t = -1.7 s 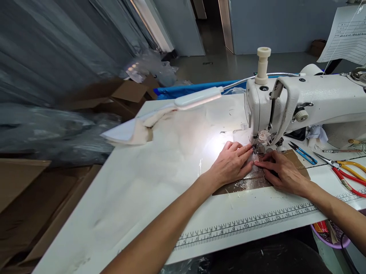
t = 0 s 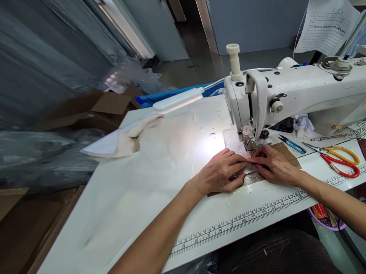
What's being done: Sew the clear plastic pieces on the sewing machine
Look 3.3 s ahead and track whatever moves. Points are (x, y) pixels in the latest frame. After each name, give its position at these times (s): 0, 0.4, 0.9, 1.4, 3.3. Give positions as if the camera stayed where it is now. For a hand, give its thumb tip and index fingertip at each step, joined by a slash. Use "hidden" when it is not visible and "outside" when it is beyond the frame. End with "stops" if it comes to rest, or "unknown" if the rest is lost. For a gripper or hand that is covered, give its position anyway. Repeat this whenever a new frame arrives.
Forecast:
clear plastic piece: (237, 148) (237, 148) (237, 148) (235, 146) (233, 142)
left hand: (243, 172)/(249, 168) (246, 164)/(248, 167) (246, 169)/(248, 169) (243, 170)/(246, 170) (246, 163)/(241, 154)
right hand: (256, 165)/(245, 161) (257, 164)/(245, 161) (257, 165)/(246, 161) (257, 165)/(246, 161) (257, 146)/(258, 150)

